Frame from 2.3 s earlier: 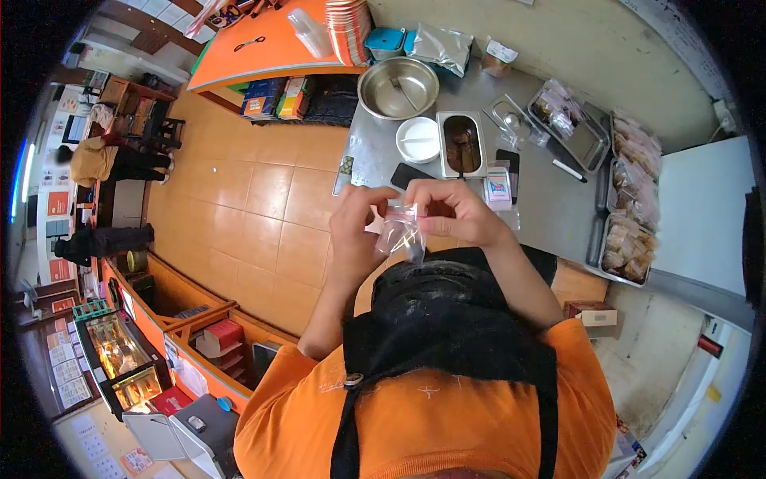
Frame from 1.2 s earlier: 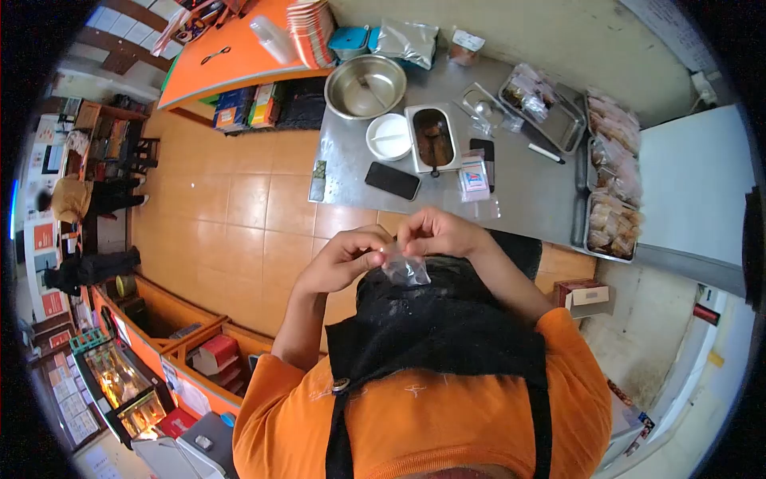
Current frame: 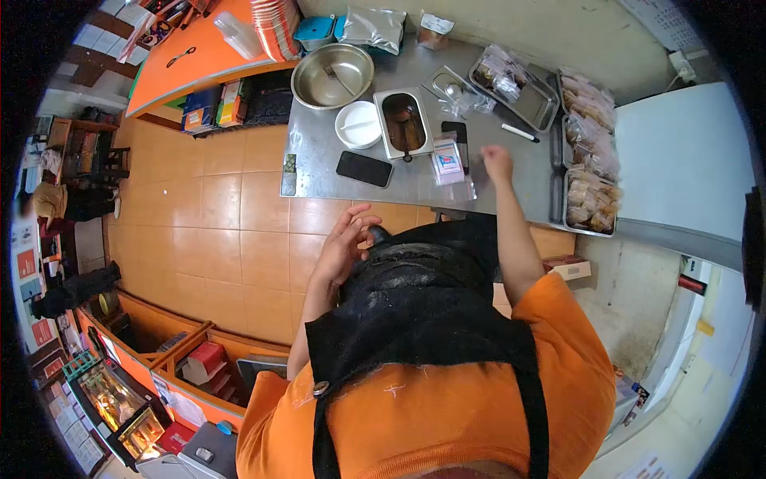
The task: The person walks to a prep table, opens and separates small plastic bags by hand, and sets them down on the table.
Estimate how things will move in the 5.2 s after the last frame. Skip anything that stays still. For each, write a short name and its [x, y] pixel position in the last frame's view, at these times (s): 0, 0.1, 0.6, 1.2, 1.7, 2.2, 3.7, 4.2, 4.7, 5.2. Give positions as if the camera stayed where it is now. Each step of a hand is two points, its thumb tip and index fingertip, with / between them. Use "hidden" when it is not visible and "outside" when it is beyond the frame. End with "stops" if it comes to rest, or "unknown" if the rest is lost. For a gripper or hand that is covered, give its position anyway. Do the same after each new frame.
small clear zip bag: [464, 190] [467, 188] [492, 192] [236, 390] [240, 373] [239, 353] [195, 360] hidden hidden hidden
left hand: [363, 219]/[369, 206] [363, 221]/[370, 212] [381, 212]/[383, 205] [385, 197]/[379, 196] [376, 203]/[375, 200] [377, 206]/[374, 204] [352, 198]/[351, 208] [359, 237]/[360, 239] [356, 238]/[364, 231] [363, 233]/[366, 232]
right hand: [480, 149]/[487, 152] [471, 176]/[476, 180] [508, 165]/[506, 165] [389, 199]/[394, 194] [382, 205]/[389, 202] [380, 208]/[387, 209] [363, 215]/[362, 205] [380, 224]/[379, 225] [394, 200]/[393, 210] [398, 219]/[400, 215]

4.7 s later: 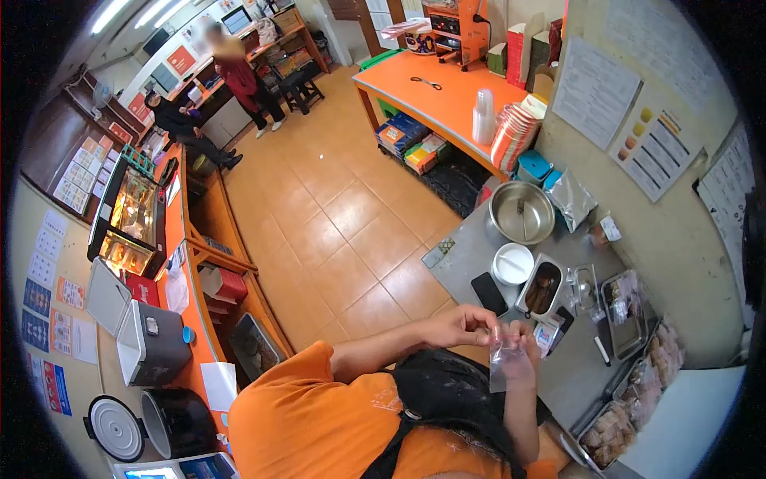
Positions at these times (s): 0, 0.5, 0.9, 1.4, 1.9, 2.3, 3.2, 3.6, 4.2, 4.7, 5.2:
small clear zip bag: [507, 363] [499, 370] [505, 341] [506, 319] [508, 311] [503, 312] [488, 347] [483, 357] [490, 285] [513, 262] [526, 324]
left hand: [490, 341]/[495, 341] [495, 342]/[496, 342] [499, 329]/[493, 325] [499, 307]/[491, 306] [499, 296]/[492, 299] [497, 302]/[488, 299] [488, 325]/[489, 331] [483, 336]/[479, 347] [477, 276]/[476, 279] [498, 248]/[501, 252] [480, 320]/[479, 308]
right hand: [523, 338]/[514, 343] [519, 350]/[516, 349] [516, 334]/[525, 342] [522, 315]/[528, 322] [520, 306]/[521, 301] [505, 319]/[508, 321] [502, 340]/[495, 341] [500, 349]/[494, 350] [507, 277]/[497, 278] [555, 256]/[535, 261] [534, 336]/[535, 334]

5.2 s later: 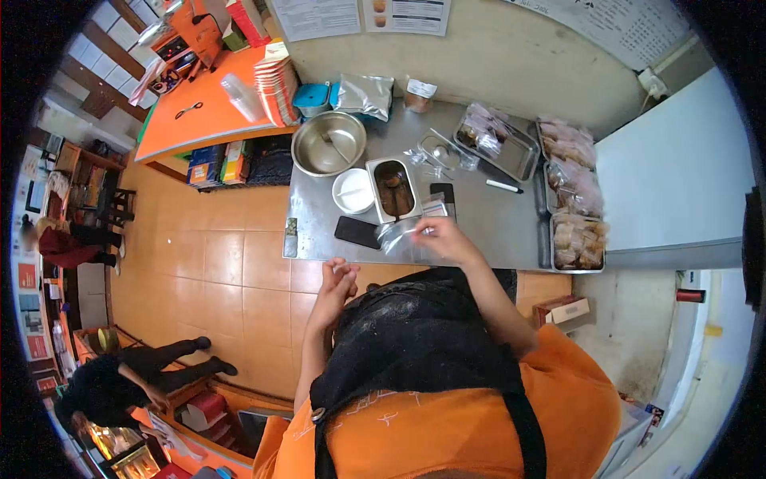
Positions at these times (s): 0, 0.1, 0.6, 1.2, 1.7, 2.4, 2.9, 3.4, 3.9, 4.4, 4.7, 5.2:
small clear zip bag: [399, 235] [426, 215] [412, 158] hidden hidden hidden hidden hidden hidden hidden hidden hidden
small clear zip bag: hidden hidden hidden [445, 241] [465, 233] [392, 245] [389, 249] [389, 245] [373, 248] [376, 255] [363, 272] [342, 236]
small clear zip bag: hidden hidden hidden [442, 242] [462, 234] [388, 244] [386, 248] [387, 245] [376, 249] [388, 253] [415, 258] [438, 206]
left hand: [350, 271]/[342, 262] [355, 281]/[349, 270] [336, 286]/[336, 277] [211, 468]/[145, 422] [165, 466]/[140, 463] [388, 252]/[387, 251] [386, 252]/[383, 255] [381, 256]/[373, 262] [368, 253]/[372, 268] [367, 260]/[364, 275] [348, 271]/[349, 277] [341, 244]/[342, 249]
right hand: [413, 240]/[412, 237] [439, 219]/[440, 217] [447, 222]/[458, 222] [438, 248]/[445, 247] [464, 233]/[470, 229] [393, 255]/[399, 241] [391, 259]/[397, 255] [394, 255]/[403, 256] [387, 261]/[387, 254] [389, 259]/[388, 243] [422, 263]/[423, 258] [440, 210]/[444, 212]

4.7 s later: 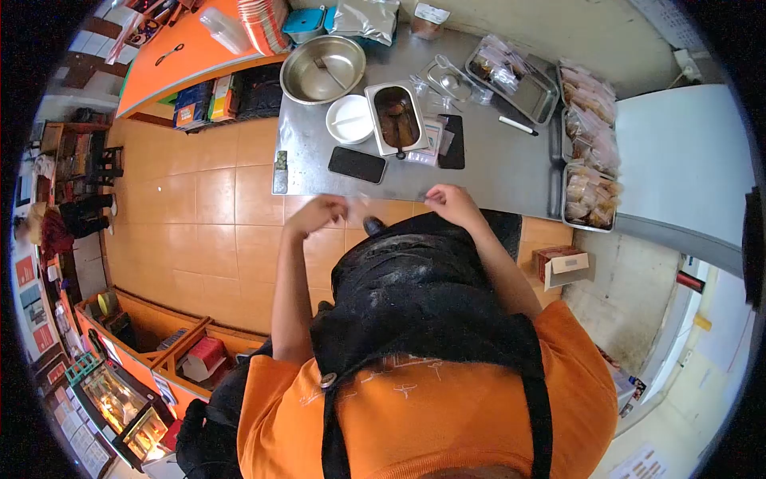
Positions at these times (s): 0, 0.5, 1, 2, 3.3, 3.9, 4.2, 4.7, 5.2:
small clear zip bag: [359, 208] [337, 169] [321, 144] stops
small clear zip bag: [418, 195] [445, 139] [482, 144] [394, 187] [371, 200] [391, 266] [401, 247] [394, 222] [360, 196]
left hand: [342, 209]/[343, 216] [336, 178]/[336, 183] [333, 172]/[327, 157] [389, 193]/[390, 193] [366, 190]/[370, 209] [364, 245]/[362, 246] [361, 245]/[376, 240] [343, 223]/[348, 216] [336, 181]/[329, 199]
right hand: [426, 202]/[427, 195] [447, 144]/[451, 146] [483, 148]/[484, 146] [400, 199]/[407, 196] [377, 221]/[370, 210] [397, 223]/[397, 230] [403, 213]/[399, 218] [374, 190]/[381, 191] [379, 180]/[391, 188]

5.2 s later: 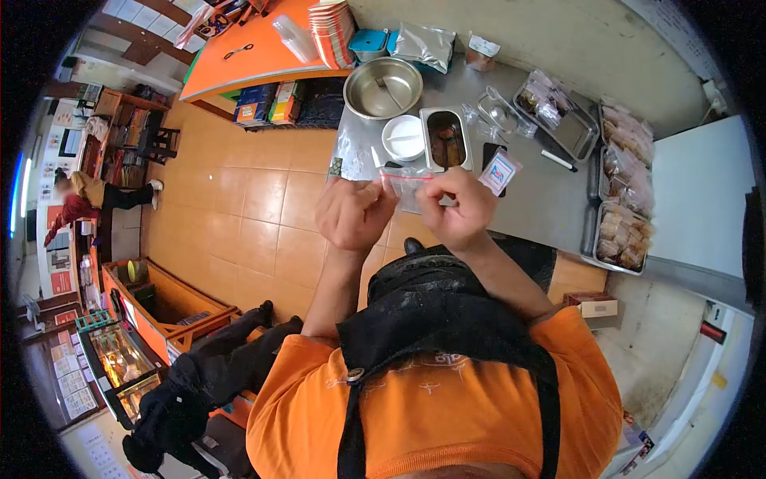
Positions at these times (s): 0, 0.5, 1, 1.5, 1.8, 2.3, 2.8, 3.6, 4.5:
small clear zip bag: [406, 188] [403, 204] [438, 238] [419, 264] [391, 241] [369, 202] [282, 209] [372, 217] hidden
left hand: [387, 174]/[379, 186] [396, 186]/[385, 197] [406, 229]/[399, 233] [404, 252]/[410, 257] [366, 230]/[375, 240] [339, 200]/[361, 197] [281, 224]/[257, 219] [360, 231]/[340, 207] [385, 239]/[374, 217]
right hand: [423, 177]/[432, 184] [432, 208]/[433, 198] [446, 217]/[443, 219] [426, 254]/[426, 252] [399, 235]/[401, 236] [376, 187]/[376, 186] [303, 215]/[296, 208] [397, 206]/[390, 205] [502, 163]/[508, 160]

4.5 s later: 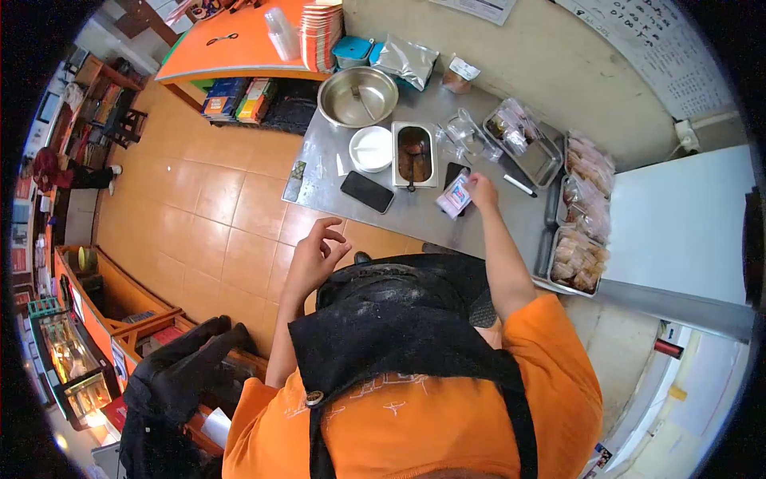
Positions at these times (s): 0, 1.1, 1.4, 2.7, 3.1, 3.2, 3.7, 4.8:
small clear zip bag: hidden hidden hidden [490, 200] [456, 189] [461, 183] [425, 206] [392, 225]
labelled pack of zip bags: [455, 195] [428, 206] [428, 205] [435, 205] stops
left hand: [348, 246]/[338, 223] [413, 227]/[419, 204] [417, 235]/[419, 205] [411, 233]/[420, 210] [405, 238]/[410, 224] [401, 242]/[404, 228] [411, 223]/[407, 216] [384, 233]/[380, 234]
right hand: [465, 183]/[471, 180] [444, 205]/[445, 202] [443, 206]/[447, 200] [494, 205]/[494, 203] [462, 185]/[462, 186] [468, 181]/[468, 180] [437, 216]/[437, 212] [398, 233]/[406, 237]

